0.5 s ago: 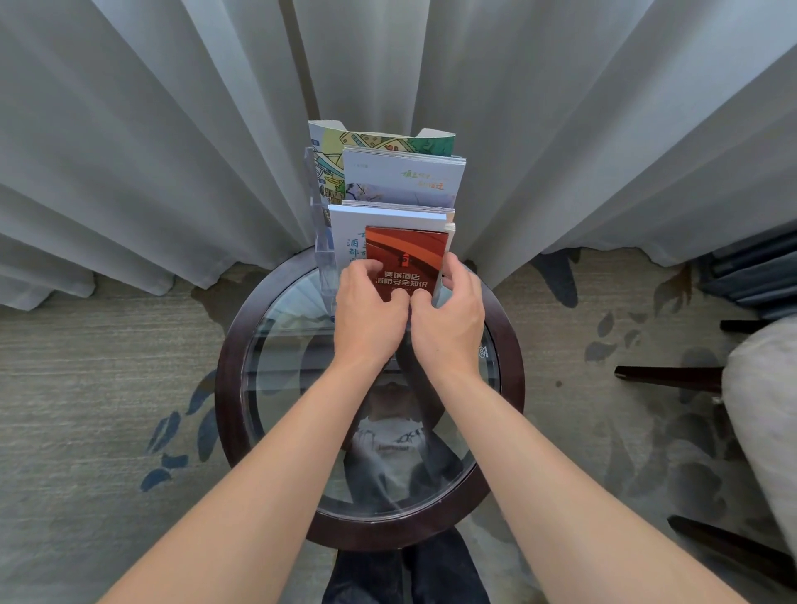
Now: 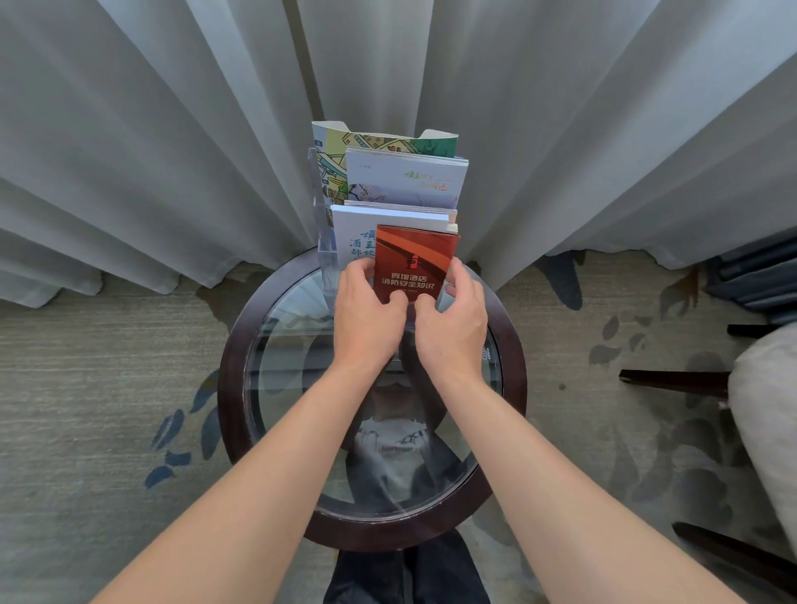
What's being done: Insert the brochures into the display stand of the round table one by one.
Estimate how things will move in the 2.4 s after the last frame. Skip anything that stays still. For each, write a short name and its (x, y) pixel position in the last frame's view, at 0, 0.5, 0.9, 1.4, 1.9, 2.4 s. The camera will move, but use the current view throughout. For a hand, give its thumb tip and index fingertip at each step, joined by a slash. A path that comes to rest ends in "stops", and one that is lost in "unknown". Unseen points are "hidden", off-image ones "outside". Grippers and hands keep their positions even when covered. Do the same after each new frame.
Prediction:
left hand: (397, 288)/(375, 258) (392, 286)/(368, 261) (363, 221)/(330, 169) (356, 205)/(347, 173) (317, 274)/(293, 255) (331, 299)/(320, 280)
right hand: (428, 293)/(447, 254) (428, 292)/(454, 252) (431, 230)/(480, 191) (413, 217)/(469, 177) (411, 281)/(446, 264) (399, 301)/(419, 269)

